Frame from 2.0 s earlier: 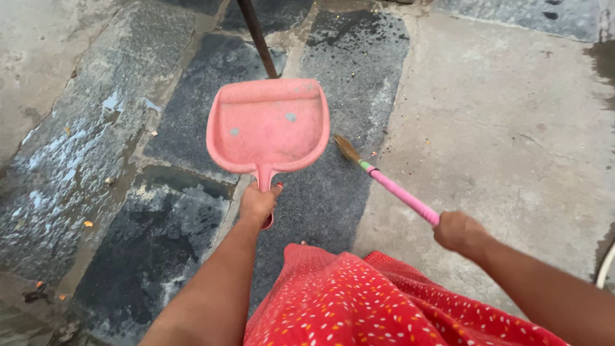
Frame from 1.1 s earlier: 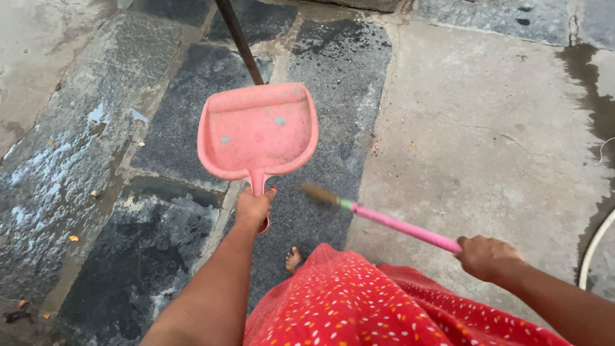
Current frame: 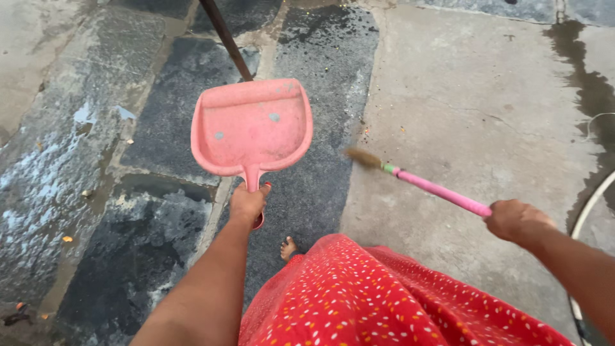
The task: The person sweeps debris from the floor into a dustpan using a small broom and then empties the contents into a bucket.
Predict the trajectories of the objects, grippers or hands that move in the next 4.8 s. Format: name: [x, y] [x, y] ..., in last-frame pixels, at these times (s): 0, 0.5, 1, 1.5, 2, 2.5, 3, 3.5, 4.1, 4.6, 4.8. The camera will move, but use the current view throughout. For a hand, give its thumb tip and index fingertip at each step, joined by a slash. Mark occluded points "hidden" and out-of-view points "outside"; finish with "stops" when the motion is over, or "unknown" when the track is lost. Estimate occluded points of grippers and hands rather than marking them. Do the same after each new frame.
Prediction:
pink plastic dustpan: [252, 134] [240, 139] [180, 143] [165, 121] [197, 67] [198, 18] outside outside outside outside outside
small broom with pink handle: [423, 184] [349, 212] [334, 153] [307, 154] [277, 112] [307, 67] [268, 56] [254, 50] [260, 30] outside outside
left hand: [268, 187]/[260, 191] [260, 193]/[252, 199] [203, 192]/[199, 198] [181, 172]/[175, 178] [210, 113]/[202, 119] [210, 64]/[205, 73] [168, 40]/[163, 48] [168, 33]/[163, 39] [196, 26]/[189, 35] [208, 23]/[201, 30] [222, 13]/[214, 19]
right hand: [485, 218]/[492, 215] [416, 240]/[421, 235] [357, 194]/[367, 197] [338, 175]/[346, 187] [313, 128]/[325, 134] [314, 99]/[320, 110] [277, 79]/[280, 89] [267, 68]/[273, 78] [276, 44]/[284, 52] [311, 3]/[317, 13] [319, 0]/[324, 9]

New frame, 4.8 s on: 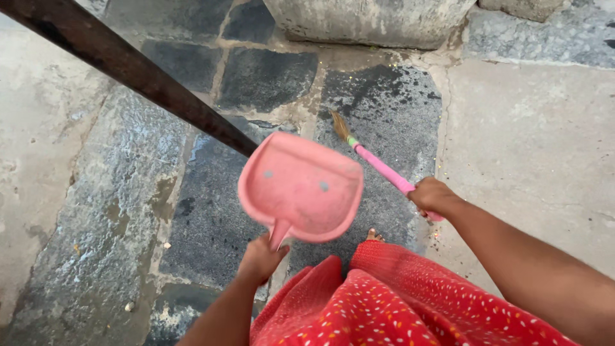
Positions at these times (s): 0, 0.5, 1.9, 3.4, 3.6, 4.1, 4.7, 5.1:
pink plastic dustpan: [298, 192] [303, 124] [252, 35] [276, 31] [278, 24] [290, 31] [331, 56] [346, 143]
small broom with pink handle: [379, 165] [414, 162] [330, 74] [350, 55] [354, 73] [359, 86] [441, 161] [571, 255]
left hand: [287, 247]/[274, 244] [301, 178]/[287, 174] [267, 80]/[251, 83] [285, 78]/[271, 80] [282, 74]/[267, 77] [294, 79]/[280, 79] [326, 118]/[308, 116] [348, 201]/[328, 197]
right hand: [410, 195]/[417, 203] [408, 192]/[413, 204] [327, 99]/[328, 112] [342, 80]/[345, 86] [359, 91]/[359, 98] [365, 114]/[365, 121] [458, 201]/[453, 212] [576, 321]/[567, 321]

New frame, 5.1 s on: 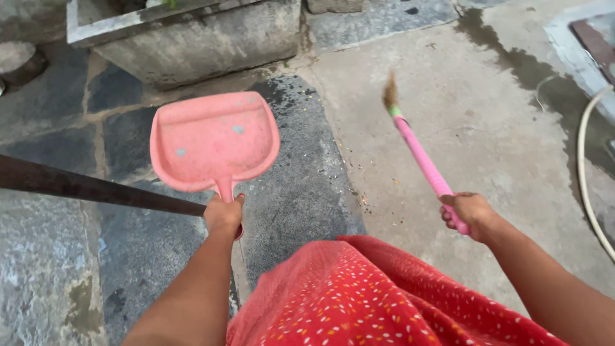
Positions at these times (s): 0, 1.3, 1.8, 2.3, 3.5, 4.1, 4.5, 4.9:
pink plastic dustpan: [216, 147] [246, 221] [271, 222] [285, 230] [400, 217] [411, 150] [428, 165] [460, 155]
small broom with pink handle: [419, 154] [397, 319] outside [485, 309] [555, 268] [578, 198] [565, 152] [613, 124]
left hand: [243, 196]/[226, 203] [255, 283]/[239, 279] [275, 287]/[259, 281] [295, 293]/[277, 288] [419, 279]/[396, 278] [432, 210]/[410, 213] [469, 210]/[449, 221] [504, 197]/[486, 211]
right hand: [443, 198]/[442, 203] [397, 344]/outside outside outside [586, 308]/[580, 311] [600, 230]/[599, 231] outside outside

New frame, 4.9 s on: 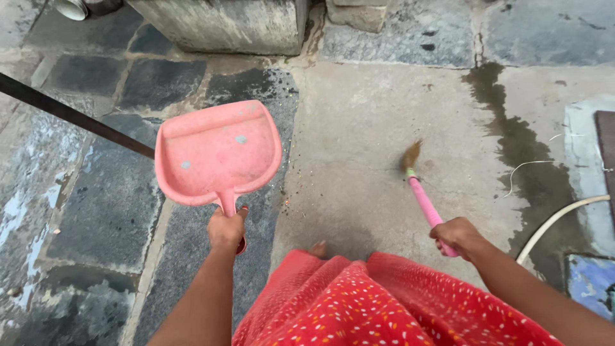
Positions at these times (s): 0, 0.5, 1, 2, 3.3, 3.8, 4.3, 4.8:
pink plastic dustpan: [219, 158] [256, 89] [265, 78] [292, 81] [271, 2] outside outside [274, 3]
small broom with pink handle: [424, 201] [430, 134] [461, 119] [422, 75] outside outside outside outside
left hand: [245, 208]/[232, 215] [280, 134]/[265, 140] [291, 125]/[278, 132] [334, 114]/[322, 126] [312, 12]/[312, 25] [313, 10]/[310, 22] [313, 9]/[309, 20] [317, 13]/[315, 25]
right hand: [431, 235]/[437, 239] [461, 172]/[462, 175] [495, 140]/[493, 144] [471, 77]/[468, 80] outside outside outside outside

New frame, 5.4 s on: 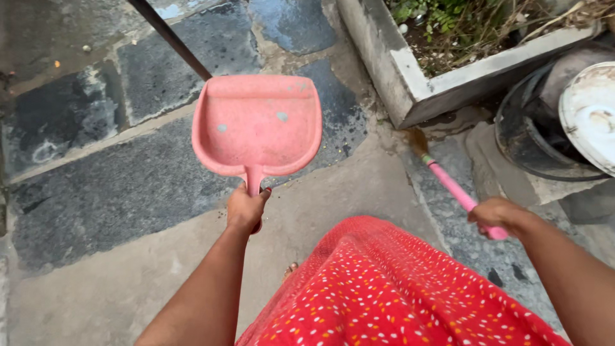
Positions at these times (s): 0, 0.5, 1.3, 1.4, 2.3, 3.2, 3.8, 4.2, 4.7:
pink plastic dustpan: [257, 132] [231, 144] [223, 181] [216, 190] [171, 273] [206, 266] [191, 323] [192, 343] [167, 341]
small broom with pink handle: [450, 184] [425, 170] [401, 145] [395, 162] [385, 241] [444, 221] [393, 200] [376, 214] [360, 192]
left hand: [267, 191]/[254, 193] [253, 202]/[242, 206] [257, 237]/[247, 245] [253, 243]/[243, 252] [204, 328]/[195, 333] [251, 315]/[241, 323] outside outside outside
right hand: [468, 219]/[474, 221] [463, 212]/[461, 201] [429, 164]/[431, 165] [433, 183]/[429, 180] [429, 291]/[428, 267] [468, 251]/[464, 248] [440, 219]/[435, 218] [401, 225]/[403, 220] [406, 209]/[405, 209]

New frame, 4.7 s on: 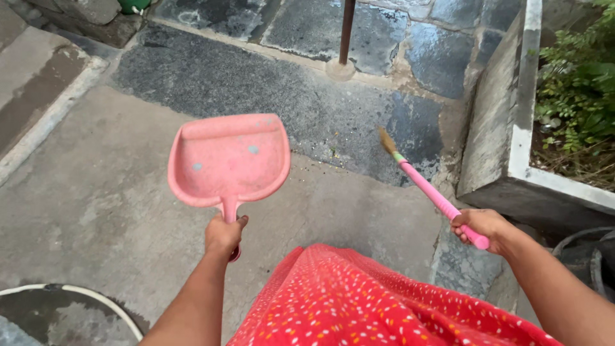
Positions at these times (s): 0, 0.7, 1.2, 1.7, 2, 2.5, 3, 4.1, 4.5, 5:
pink plastic dustpan: [229, 164] [256, 151] [264, 154] [265, 154] [260, 174] [215, 212] [220, 231] [219, 237] [258, 247] [291, 238]
small broom with pink handle: [427, 186] [424, 147] [431, 125] [426, 129] [423, 169] [395, 199] [367, 210] [397, 207] [433, 208] [437, 157]
left hand: [245, 220]/[235, 225] [290, 196]/[282, 206] [305, 198]/[299, 207] [305, 195]/[299, 204] [301, 218]/[293, 227] [245, 268]/[234, 273] [247, 290]/[235, 294] [257, 288]/[246, 294] [311, 284]/[303, 295] [343, 279]/[335, 289]
right hand: [455, 224]/[453, 224] [468, 165]/[463, 161] [453, 139]/[455, 142] [467, 149]/[464, 151] [442, 188]/[445, 189] [417, 225]/[419, 227] [382, 220]/[382, 223] [437, 223]/[446, 232] [491, 190]/[488, 180] [482, 160]/[486, 154]

